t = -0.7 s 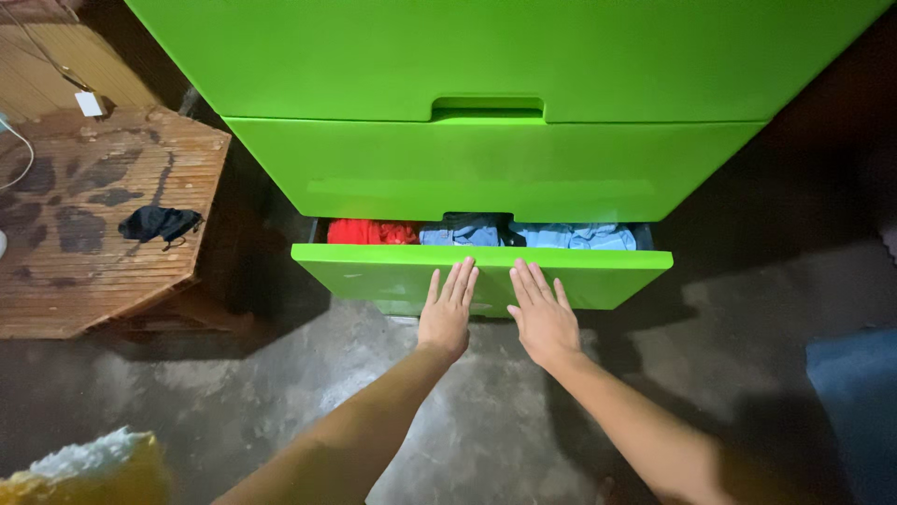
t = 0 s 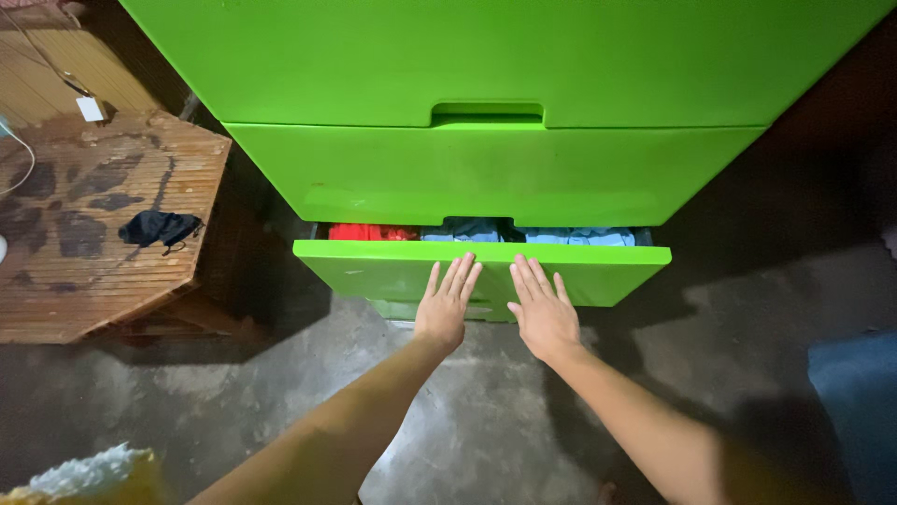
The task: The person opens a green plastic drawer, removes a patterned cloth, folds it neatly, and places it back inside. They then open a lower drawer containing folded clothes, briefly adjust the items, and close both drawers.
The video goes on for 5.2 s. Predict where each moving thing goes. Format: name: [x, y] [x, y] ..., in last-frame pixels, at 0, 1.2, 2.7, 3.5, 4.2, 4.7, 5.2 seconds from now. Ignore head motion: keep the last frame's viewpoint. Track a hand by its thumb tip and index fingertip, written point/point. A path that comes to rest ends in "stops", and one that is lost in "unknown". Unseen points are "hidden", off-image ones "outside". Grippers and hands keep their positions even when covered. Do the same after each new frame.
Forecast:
green plastic drawer with folded clothes: [481, 272] [477, 269] [479, 256] [478, 249] stops
left hand: [454, 314]/[478, 264] [455, 313]/[483, 263] [454, 290]/[485, 245] [452, 275]/[483, 248] [449, 275]/[480, 233] [463, 264]/[484, 214] [479, 230]/[491, 213]
right hand: [512, 306]/[516, 266] [499, 304]/[507, 263] [504, 295]/[513, 247] [511, 292]/[513, 238] [511, 288]/[513, 236] [510, 283]/[515, 234] [509, 264]/[507, 223]

